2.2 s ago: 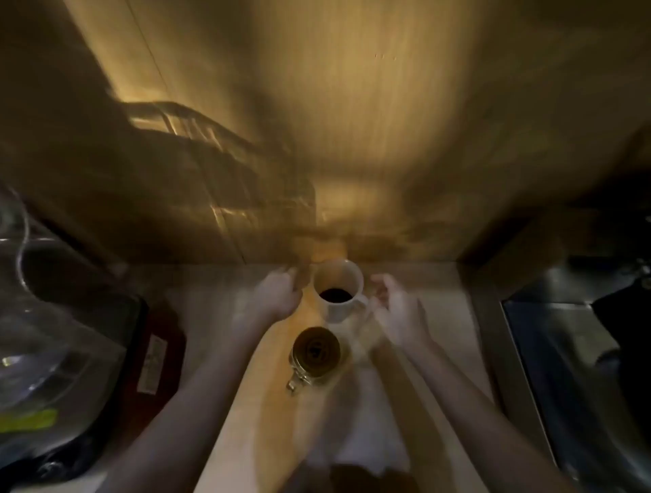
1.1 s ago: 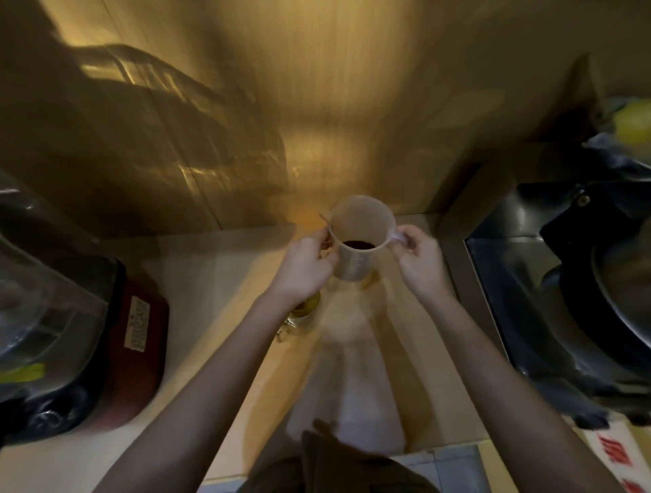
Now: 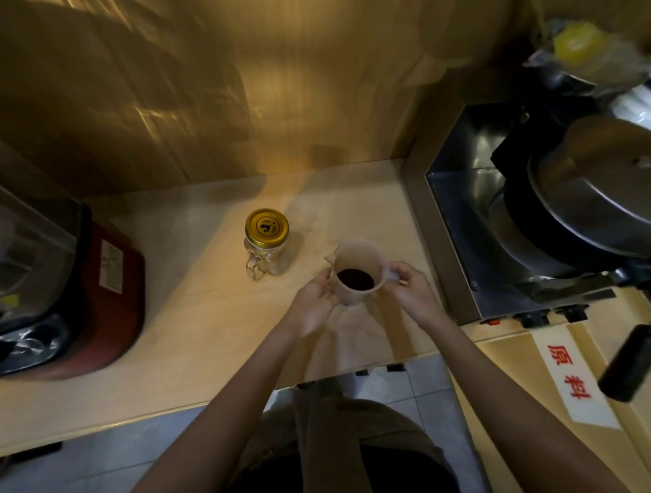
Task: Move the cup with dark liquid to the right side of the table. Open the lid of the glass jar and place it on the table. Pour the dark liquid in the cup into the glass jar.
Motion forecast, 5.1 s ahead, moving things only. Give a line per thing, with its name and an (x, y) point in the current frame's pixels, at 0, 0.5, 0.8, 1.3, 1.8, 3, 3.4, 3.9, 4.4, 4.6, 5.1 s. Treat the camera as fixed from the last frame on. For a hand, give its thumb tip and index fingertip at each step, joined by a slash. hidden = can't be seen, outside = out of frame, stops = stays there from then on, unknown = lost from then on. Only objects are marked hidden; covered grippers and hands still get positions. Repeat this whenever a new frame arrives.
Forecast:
translucent plastic measuring cup: (358, 272) (352, 274) (352, 274) (352, 274) (352, 274) (352, 274) (352, 274) (352, 273) (328, 248) (325, 235) (325, 234)
gold metal jar lid: (267, 227) (267, 227) (267, 227) (265, 230) (306, 213) (309, 230) stops
left hand: (345, 298)/(344, 264) (269, 234)/(275, 234) (261, 244)/(234, 219) (283, 255)/(250, 228) (284, 255)/(251, 229) (287, 258)/(254, 230) (284, 258)/(252, 231) (284, 257)/(251, 232) (252, 254)/(246, 248) (242, 252)/(262, 265) (243, 241)/(256, 255)
right hand: (379, 282)/(379, 272) (331, 215)/(324, 202) (280, 199)/(282, 203) (253, 246)/(246, 203) (301, 234)/(293, 201) (323, 211)/(321, 209) (376, 240)/(371, 247) (373, 268)/(377, 290) (349, 232)/(351, 251) (346, 225)/(347, 248) (345, 220)/(354, 240)

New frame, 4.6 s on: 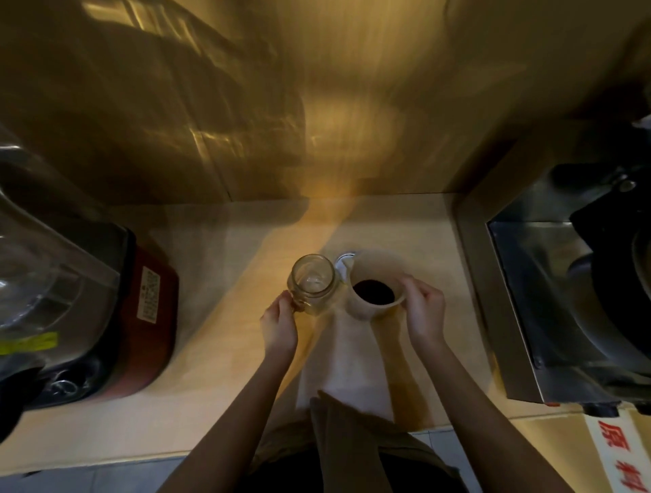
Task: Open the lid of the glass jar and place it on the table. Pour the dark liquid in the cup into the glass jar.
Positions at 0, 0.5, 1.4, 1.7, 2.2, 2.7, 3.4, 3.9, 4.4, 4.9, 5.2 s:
translucent plastic measuring cup: (374, 285) (374, 283) (399, 135) (407, 88) (386, 71) (375, 58) (380, 44) (379, 54) (381, 51) (376, 59) (374, 61)
glass jar with handle: (312, 285) (311, 278) (309, 207) (310, 179) (320, 179) (318, 174) (319, 171) (327, 177) stops
left hand: (283, 292)/(302, 307) (285, 280)/(298, 297) (268, 162)/(269, 206) (269, 114)/(267, 169) (275, 118)/(266, 178) (263, 119)/(263, 178) (269, 117)/(276, 173) (275, 125)/(276, 177) (279, 124)/(289, 174) stops
right hand: (399, 276)/(397, 302) (396, 270)/(407, 297) (410, 51)/(439, 91) outside/(446, 24) outside/(426, 6) outside outside outside outside outside outside

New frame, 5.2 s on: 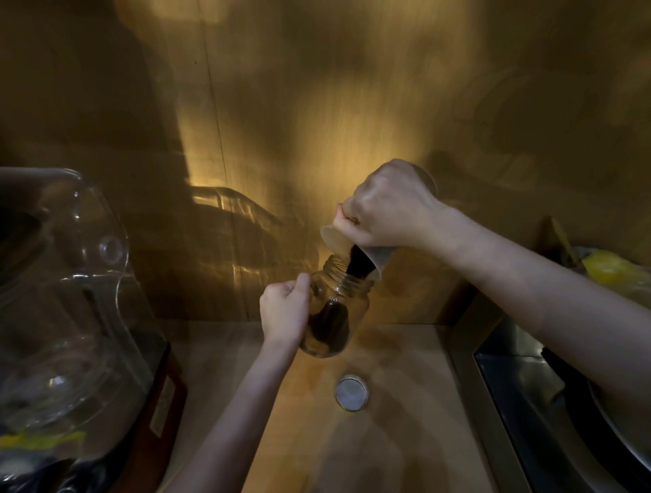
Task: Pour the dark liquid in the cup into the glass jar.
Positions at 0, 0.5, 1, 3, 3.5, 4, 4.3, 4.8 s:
translucent plastic measuring cup: (364, 246) (366, 244) (367, 238) hidden (366, 278) (347, 334) (322, 334) (323, 342)
glass jar with handle: (336, 308) (338, 310) (339, 310) (339, 310) (326, 342) (316, 398) (317, 415) (322, 417)
left hand: (304, 273)/(307, 304) (306, 276)/(309, 304) (307, 276)/(310, 302) (309, 277)/(313, 299) (295, 313)/(298, 339) (287, 384)/(292, 404) (293, 396)/(293, 424) (294, 399)/(299, 424)

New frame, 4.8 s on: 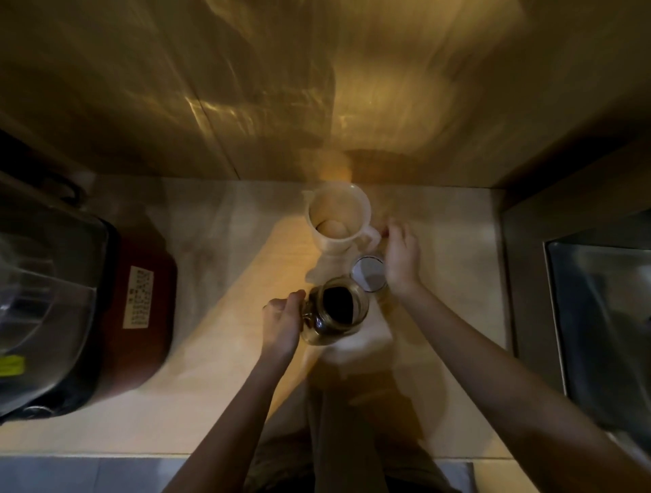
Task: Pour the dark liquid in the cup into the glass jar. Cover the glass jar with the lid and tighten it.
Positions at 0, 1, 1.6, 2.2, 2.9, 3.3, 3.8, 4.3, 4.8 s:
glass jar with handle: (334, 311) (326, 317) (318, 323) (312, 323) (312, 322) (317, 322) stops
gold metal jar lid: (369, 273) (372, 296) (327, 323) (318, 322) (319, 323) (324, 324) stops
left hand: (300, 290)/(306, 318) (286, 293)/(299, 320) (331, 352)/(314, 286) (328, 351)/(309, 285) (333, 354)/(315, 288) (335, 354)/(317, 287) (338, 356)/(321, 290) stops
right hand: (391, 219)/(377, 227) (370, 329)/(358, 260) (323, 359)/(305, 294) (310, 354)/(306, 290) (296, 335)/(329, 291) (295, 319)/(339, 305) (310, 329)/(358, 316) (335, 352)/(320, 291) (306, 349)/(340, 293)

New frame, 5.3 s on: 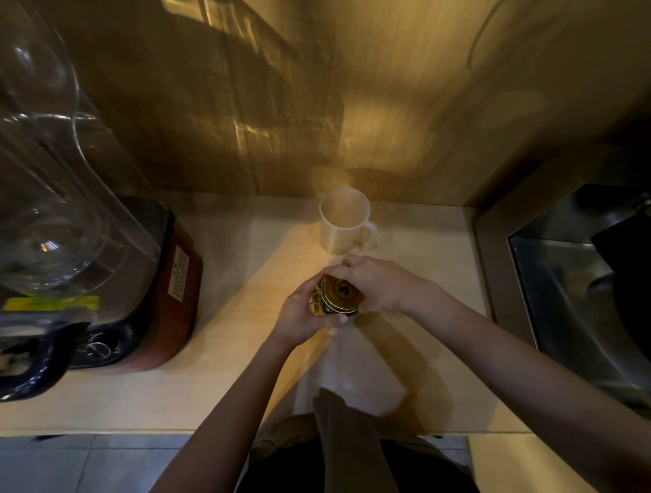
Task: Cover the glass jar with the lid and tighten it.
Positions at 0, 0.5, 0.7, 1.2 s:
right hand: (353, 313)/(325, 267) (356, 316)/(324, 264) (340, 308)/(366, 276) (333, 310)/(337, 258)

